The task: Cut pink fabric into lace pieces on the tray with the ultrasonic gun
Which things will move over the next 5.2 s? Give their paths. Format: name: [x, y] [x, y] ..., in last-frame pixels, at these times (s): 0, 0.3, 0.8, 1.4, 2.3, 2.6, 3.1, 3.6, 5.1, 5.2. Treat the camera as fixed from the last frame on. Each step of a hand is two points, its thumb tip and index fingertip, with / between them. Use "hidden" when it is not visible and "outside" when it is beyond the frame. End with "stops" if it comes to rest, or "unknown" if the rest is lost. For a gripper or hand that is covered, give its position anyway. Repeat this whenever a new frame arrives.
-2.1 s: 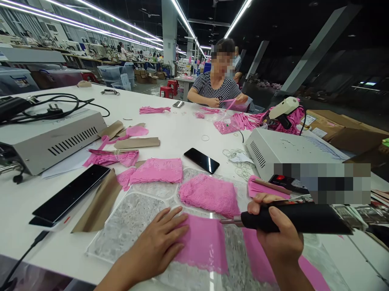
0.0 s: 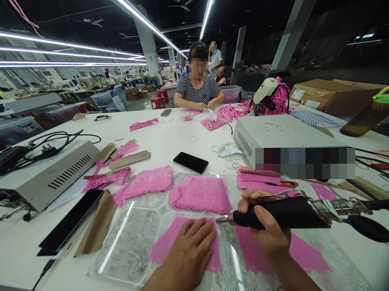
black ultrasonic gun: [284, 213] [289, 216] [284, 216] [278, 213] [283, 220] [297, 221] [289, 229] [285, 228] [313, 207] [311, 207]
left hand: [209, 248]/[219, 234] [211, 248]/[219, 235] [212, 249]/[219, 235] [212, 249]/[219, 236] [213, 249]/[221, 238] [216, 253]/[220, 238] [217, 259]/[219, 235] [217, 258]/[220, 234] [254, 266]/[249, 239] [255, 265]/[249, 239]
right hand: [257, 205]/[255, 200] [260, 206]/[257, 200] [257, 206]/[253, 201] [250, 204]/[250, 203] [255, 214]/[251, 213] [269, 215]/[262, 211] [264, 229]/[256, 223] [260, 226]/[254, 224] [282, 200]/[278, 198] [281, 199]/[278, 198]

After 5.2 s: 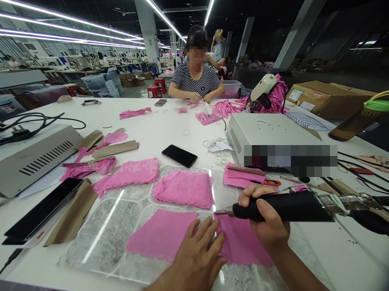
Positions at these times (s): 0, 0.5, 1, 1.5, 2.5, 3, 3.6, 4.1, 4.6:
black ultrasonic gun: [286, 208] [293, 212] [289, 213] [294, 218] [357, 219] [318, 216] [347, 218] [339, 218] [370, 224]
left hand: [227, 259]/[226, 234] [228, 268]/[228, 255] [229, 270]/[228, 254] [229, 274]/[230, 260] [222, 239]/[226, 226] [222, 240]/[223, 224] [221, 239]/[223, 223] [221, 238]/[223, 223] [219, 236]/[223, 222]
right hand: [258, 199]/[255, 197] [270, 208]/[263, 204] [262, 208]/[258, 206] [273, 217]/[263, 213] [318, 206]/[312, 202] [287, 205]/[282, 201] [310, 207]/[304, 204] [307, 206]/[303, 204] [327, 208]/[321, 205]

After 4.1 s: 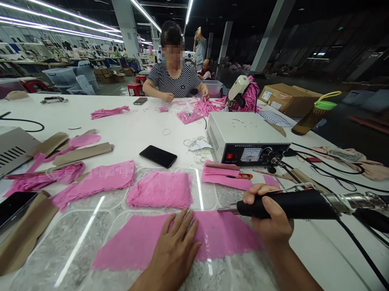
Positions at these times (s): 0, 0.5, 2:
black ultrasonic gun: [291, 205] [313, 207] [342, 223]
right hand: [267, 197]/[264, 196] [283, 197]/[279, 195] [308, 209]/[303, 207]

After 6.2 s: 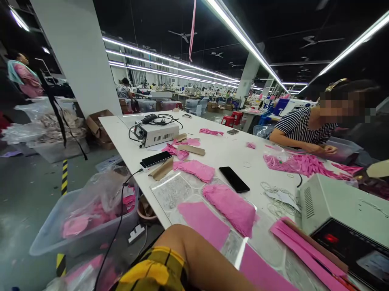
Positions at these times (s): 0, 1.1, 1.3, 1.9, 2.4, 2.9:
black ultrasonic gun: hidden hidden hidden [258, 217] [256, 215] [269, 228]

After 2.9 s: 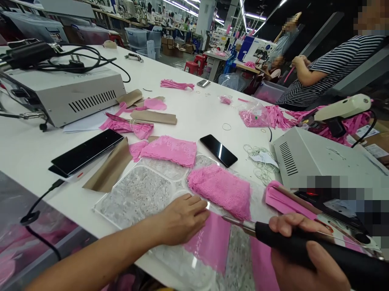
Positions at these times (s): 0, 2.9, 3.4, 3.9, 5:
pink lace fabric piece: [263, 265] [263, 265] [246, 248] [231, 232] [200, 226]
left hand: [206, 219]/[205, 219] outside [303, 260]/[307, 259] [224, 225]/[218, 218] [162, 222]/[169, 218]

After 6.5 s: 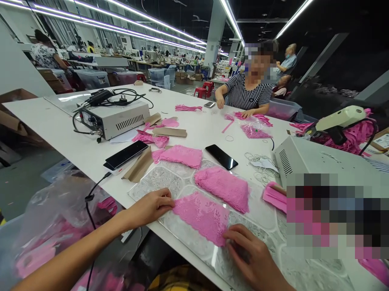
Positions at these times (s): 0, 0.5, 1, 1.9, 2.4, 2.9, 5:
pink lace fabric piece: hidden hidden hidden [200, 215] [192, 144] [179, 154] [180, 152]
pink lace fabric piece: [202, 216] [200, 215] [204, 217] [204, 215] [196, 147] hidden hidden
left hand: [173, 206]/[174, 212] [170, 203]/[173, 209] [171, 206]/[175, 209] [171, 203]/[173, 208] [173, 138]/[172, 137] [164, 155]/[163, 155] [210, 194]/[213, 185]
right hand: [230, 241]/[222, 239] [228, 210]/[227, 214] [223, 225]/[223, 228] unknown

